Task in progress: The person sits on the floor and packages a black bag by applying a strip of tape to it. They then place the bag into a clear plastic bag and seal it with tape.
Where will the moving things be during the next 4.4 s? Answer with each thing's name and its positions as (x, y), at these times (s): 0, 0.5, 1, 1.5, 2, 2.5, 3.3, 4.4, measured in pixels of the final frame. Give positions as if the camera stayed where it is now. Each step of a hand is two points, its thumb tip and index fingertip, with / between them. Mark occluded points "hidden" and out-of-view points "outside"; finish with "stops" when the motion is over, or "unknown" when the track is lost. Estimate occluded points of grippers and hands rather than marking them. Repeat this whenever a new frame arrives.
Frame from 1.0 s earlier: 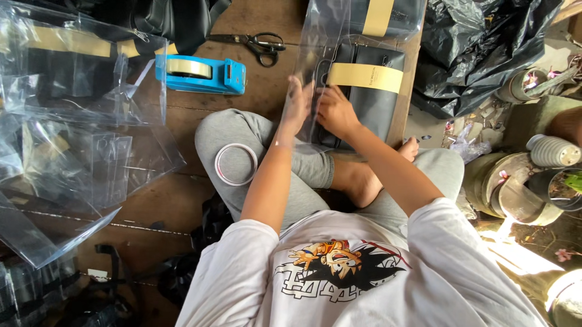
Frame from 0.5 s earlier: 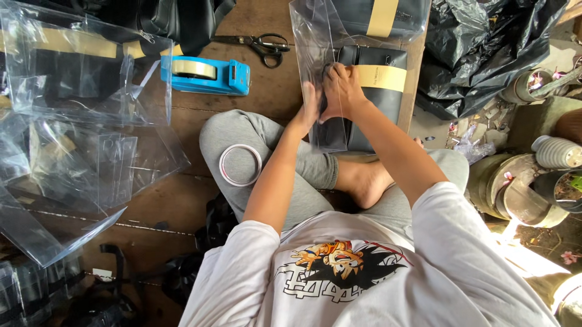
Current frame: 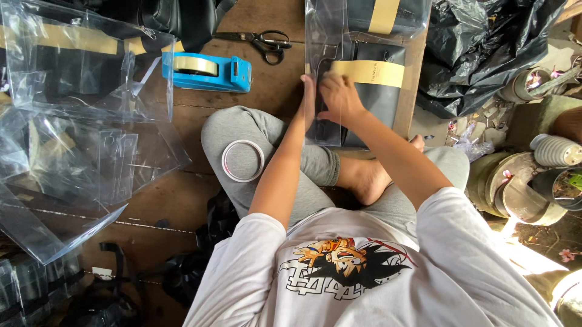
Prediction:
black pouch with tan paper band: (365, 94) (364, 99) (367, 99) (377, 102) (383, 101) (374, 107) (365, 96) (360, 105)
clear plastic packaging: (344, 78) (348, 78) (354, 81) (368, 77) (378, 72) (375, 77) (370, 64) (366, 75)
left hand: (305, 76)/(315, 70) (305, 72)/(319, 67) (294, 82)/(316, 71) (278, 114)/(302, 97) (358, 115)/(321, 100) (327, 68)/(318, 57) (312, 41)/(317, 29) (297, 35)/(293, 34)
right hand: (319, 120)/(322, 89) (319, 120)/(325, 74) (369, 66)/(362, 60) (428, 57)/(418, 56) (439, 68)/(432, 60) (428, 115)/(427, 110) (435, 22)/outside (444, 62)/(435, 50)

